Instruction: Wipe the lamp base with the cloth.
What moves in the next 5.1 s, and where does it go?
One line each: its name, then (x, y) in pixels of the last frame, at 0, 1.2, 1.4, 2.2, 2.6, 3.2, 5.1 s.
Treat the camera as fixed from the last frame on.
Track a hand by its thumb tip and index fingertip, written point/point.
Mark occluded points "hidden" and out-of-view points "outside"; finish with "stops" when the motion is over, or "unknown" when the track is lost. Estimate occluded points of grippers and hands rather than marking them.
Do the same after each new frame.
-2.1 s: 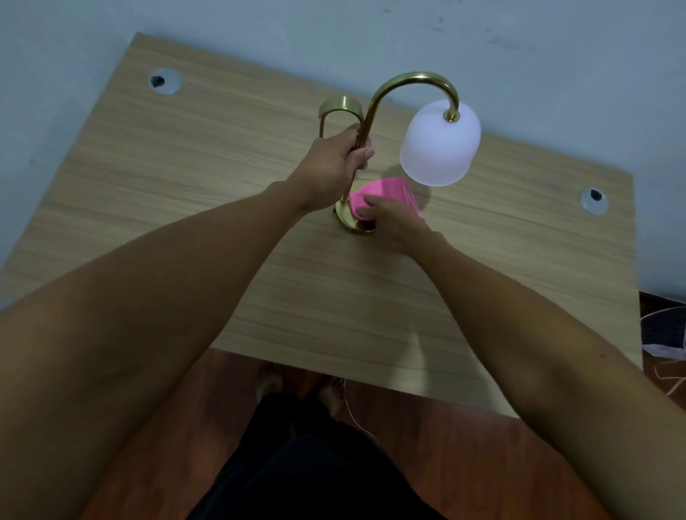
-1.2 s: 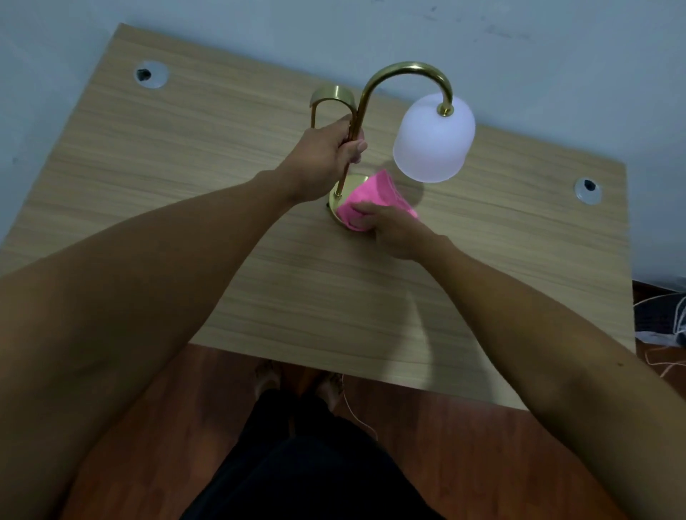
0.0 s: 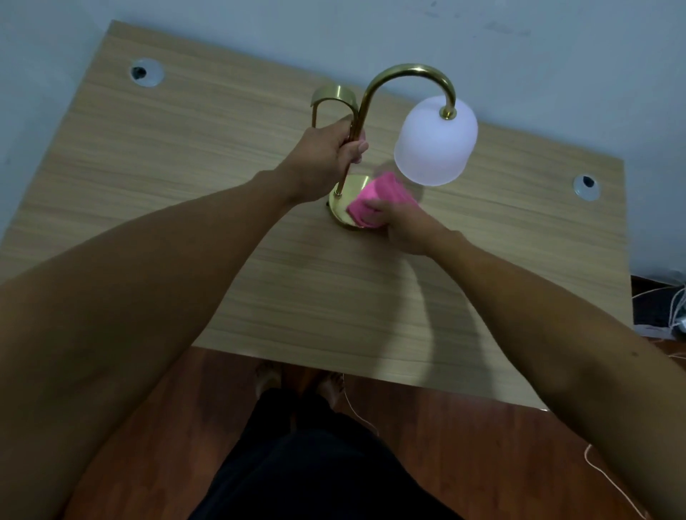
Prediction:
pink cloth: (381, 198) (391, 228) (375, 233) (384, 194) (343, 220) (394, 206) (346, 231)
right hand: (382, 222)/(359, 209) (359, 231)/(361, 224) (344, 236)/(345, 231) (368, 210)/(357, 193) (320, 247)/(313, 217) (412, 200)/(411, 180) (323, 221)/(332, 218)

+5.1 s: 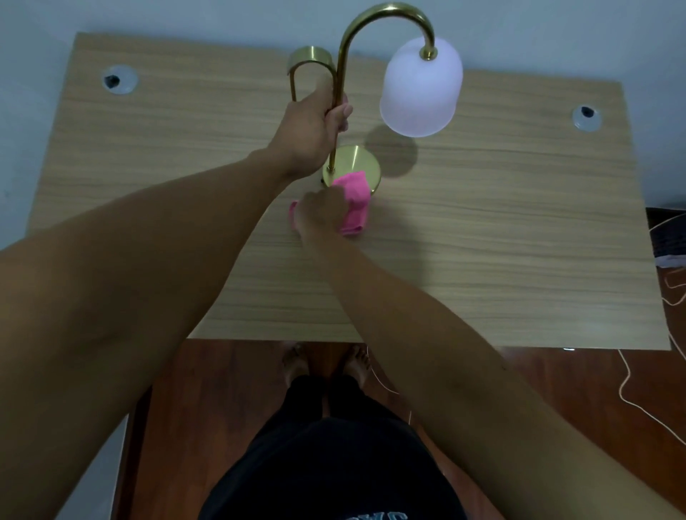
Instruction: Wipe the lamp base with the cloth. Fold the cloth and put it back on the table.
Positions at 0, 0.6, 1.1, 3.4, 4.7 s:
pink cloth: (346, 204) (375, 153) (350, 186) (316, 203) (473, 259)
left hand: (341, 103)/(339, 108) (342, 101)/(340, 107) (340, 104)/(341, 110) (340, 105)/(340, 111) (440, 238)/(452, 233)
right hand: (322, 197)/(329, 193) (379, 171)/(373, 160) (347, 211)/(336, 205) (317, 203)/(313, 197) (503, 238)/(485, 234)

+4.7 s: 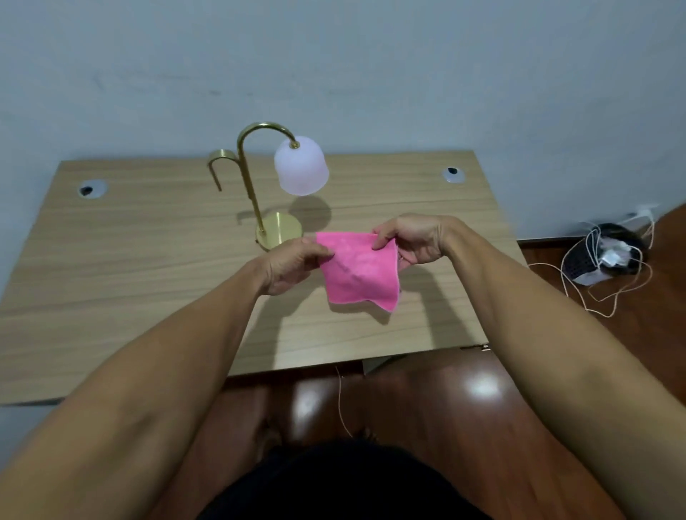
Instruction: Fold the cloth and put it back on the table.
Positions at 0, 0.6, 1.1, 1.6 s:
pink cloth: (359, 269) (419, 271) (424, 290) (429, 291)
left hand: (332, 258)/(339, 253) (397, 241)/(394, 248) (400, 266)/(396, 272) (389, 276)/(380, 283)
right hand: (377, 251)/(365, 251) (436, 241)/(432, 247) (448, 270)/(445, 263) (455, 258)/(447, 253)

